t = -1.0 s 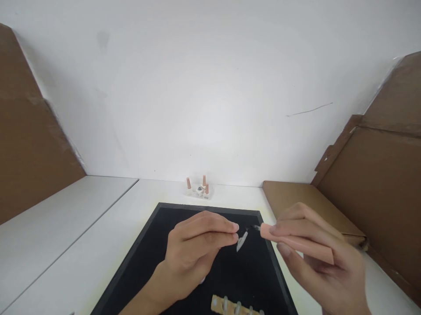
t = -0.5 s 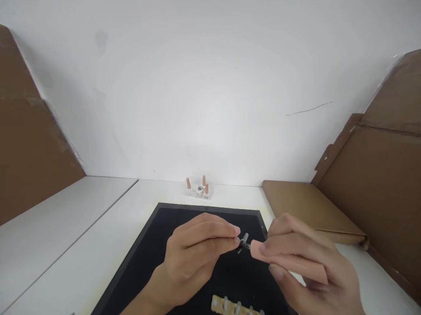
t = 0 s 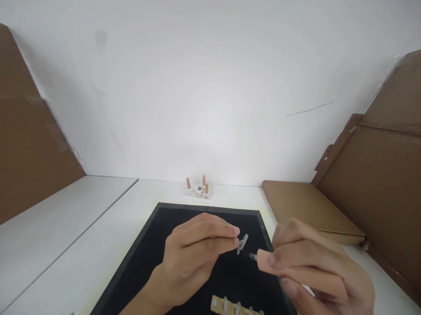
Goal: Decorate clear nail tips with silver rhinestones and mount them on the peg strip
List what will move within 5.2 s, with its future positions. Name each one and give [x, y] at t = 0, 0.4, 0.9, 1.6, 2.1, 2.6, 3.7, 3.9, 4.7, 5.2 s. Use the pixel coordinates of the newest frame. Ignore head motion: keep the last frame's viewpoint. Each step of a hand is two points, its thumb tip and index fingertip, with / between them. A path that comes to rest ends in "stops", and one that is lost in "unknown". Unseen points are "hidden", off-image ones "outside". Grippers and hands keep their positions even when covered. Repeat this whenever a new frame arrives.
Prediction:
peach-handled nail glue brush: [299, 272] [298, 257] [293, 256] [302, 262] [300, 270] [291, 256] [291, 257] [301, 262] [295, 271] [287, 270]
clear nail tip on small metal stand: [243, 243] [239, 249] [239, 249] [238, 239] [239, 243] [240, 241] [240, 237] [238, 237] [240, 233] [240, 231]
left hand: [223, 237]/[244, 248] [223, 241]/[245, 254] [223, 242]/[243, 256] [228, 230]/[240, 242] [230, 236]/[238, 242] [235, 240]/[235, 239] [239, 240]/[235, 238] [239, 240]/[234, 240] [241, 236]/[236, 239] [242, 234]/[235, 235]
right hand: [277, 262]/[262, 265] [281, 248]/[269, 256] [275, 246]/[260, 248] [283, 259]/[263, 255] [291, 272]/[268, 261] [275, 256]/[260, 252] [276, 249]/[264, 247] [279, 251]/[270, 250] [278, 252]/[264, 256] [276, 255]/[266, 261]

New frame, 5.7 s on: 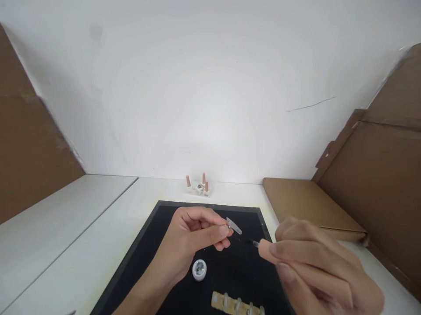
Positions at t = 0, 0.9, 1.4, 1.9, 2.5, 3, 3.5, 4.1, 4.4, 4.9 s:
peach-handled nail glue brush: [300, 270] [285, 266] [299, 272] [304, 273] [295, 267] [306, 270] [307, 274] [287, 275] [300, 264] [304, 268]
clear nail tip on small metal stand: [234, 226] [230, 225] [232, 227] [233, 227] [234, 227] [236, 233] [233, 242] stops
left hand: [235, 227]/[228, 230] [231, 229]/[225, 230] [231, 228]/[224, 230] [233, 230]/[226, 230] [234, 229]/[226, 229] [235, 233]/[231, 233] [235, 236]/[229, 233] [236, 232]/[235, 230] [229, 229]/[233, 235] [221, 230]/[240, 244]
right hand: [279, 251]/[268, 264] [271, 251]/[259, 252] [281, 252]/[273, 268] [288, 251]/[274, 263] [276, 248]/[274, 269] [282, 244]/[281, 272] [285, 255]/[273, 274] [271, 259]/[259, 264] [279, 249]/[268, 255] [279, 256]/[268, 261]

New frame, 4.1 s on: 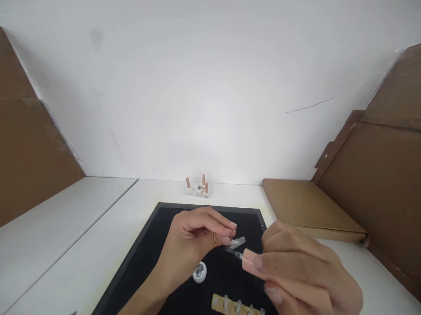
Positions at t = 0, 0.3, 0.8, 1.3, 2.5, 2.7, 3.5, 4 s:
peach-handled nail glue brush: [284, 279] [297, 268] [301, 272] [293, 287] [305, 268] [278, 282] [284, 266] [273, 258]
clear nail tip on small metal stand: [236, 243] [233, 246] [235, 246] [238, 247] [234, 245] [228, 243] [221, 244] [229, 244]
left hand: [236, 236]/[234, 235] [228, 233]/[233, 240] [221, 234]/[239, 249] [220, 236]/[239, 252] [218, 234]/[238, 247] [211, 230]/[229, 243] [225, 241]/[220, 239] [233, 238]/[232, 246]
right hand: [269, 264]/[257, 269] [277, 253]/[266, 259] [277, 261]/[266, 265] [266, 269]/[258, 273] [283, 253]/[270, 261] [258, 264]/[244, 267] [262, 262]/[249, 247] [256, 250]/[252, 263]

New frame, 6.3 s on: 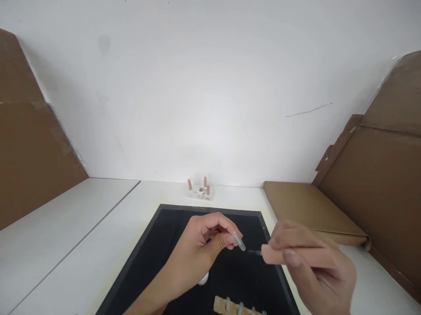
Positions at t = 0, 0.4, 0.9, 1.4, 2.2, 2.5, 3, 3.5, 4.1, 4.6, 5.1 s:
peach-handled nail glue brush: [296, 256] [297, 257] [284, 250] [287, 261] [297, 268] [295, 272] [295, 264] [293, 267] [291, 265] [298, 267] [299, 263]
clear nail tip on small metal stand: [239, 241] [241, 243] [240, 241] [242, 240] [242, 238] [243, 239] [242, 244] [240, 248] [242, 251] [243, 254] [243, 260]
left hand: [236, 235]/[240, 244] [238, 238]/[240, 247] [240, 233]/[238, 241] [239, 234]/[238, 242] [241, 233]/[237, 241] [242, 233]/[240, 242] [236, 235]/[239, 244] [234, 237]/[241, 251] [237, 237]/[242, 253] [238, 240]/[245, 253] [243, 244]/[249, 256]
right hand: [285, 246]/[275, 262] [277, 245]/[275, 261] [266, 246]/[258, 244] [269, 242]/[272, 270] [276, 245]/[267, 264] [275, 248]/[268, 267] [274, 250]/[267, 257] [278, 248]/[271, 269] [273, 254]/[264, 259] [279, 242]/[285, 272] [288, 255]/[270, 269]

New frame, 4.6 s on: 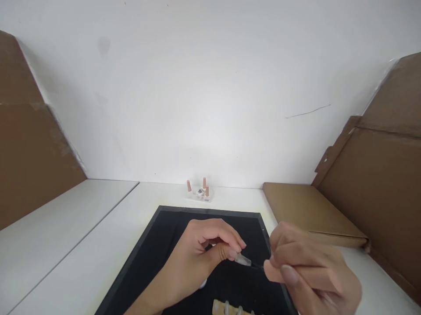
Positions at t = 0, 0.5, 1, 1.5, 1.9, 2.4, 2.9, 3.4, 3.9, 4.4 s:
peach-handled nail glue brush: [299, 276] [301, 273] [297, 275] [297, 274] [299, 276] [296, 269] [294, 272] [294, 268] [303, 257] [334, 262]
clear nail tip on small metal stand: [243, 260] [242, 267] [242, 265] [240, 261] [240, 252] [247, 260] [251, 268] [250, 270] [252, 264] [249, 262]
left hand: [237, 245]/[245, 260] [242, 250]/[248, 263] [241, 246]/[247, 260] [239, 246]/[244, 255] [239, 244]/[240, 249] [242, 254]/[246, 265] [244, 264]/[245, 276] [244, 263]/[243, 277] [249, 264]/[251, 270] [257, 284]/[248, 272]
right hand: [279, 249]/[286, 281] [289, 264]/[270, 278] [294, 282]/[265, 277] [289, 271]/[268, 270] [289, 262]/[273, 281] [271, 248]/[281, 278] [272, 257]/[280, 279] [275, 256]/[278, 277] [281, 249]/[281, 264] [311, 249]/[319, 276]

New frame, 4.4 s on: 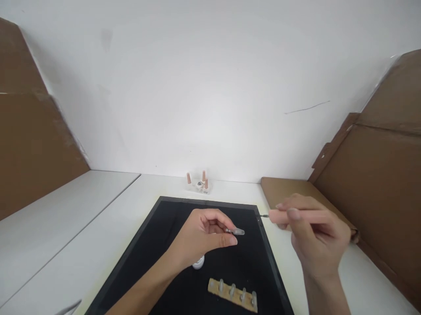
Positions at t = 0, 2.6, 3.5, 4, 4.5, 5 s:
peach-handled nail glue brush: [299, 216] hidden [254, 238] stops
clear nail tip on small metal stand: [238, 232] [216, 279] stops
clear nail tip on small metal stand: [221, 285] [221, 285] [228, 284] [228, 294] [203, 285] [208, 276]
left hand: [241, 242]/[234, 234] [233, 291]/[229, 282] [229, 282]/[233, 278] [235, 286]/[235, 286] [213, 281]/[212, 275] [209, 274]/[214, 274]

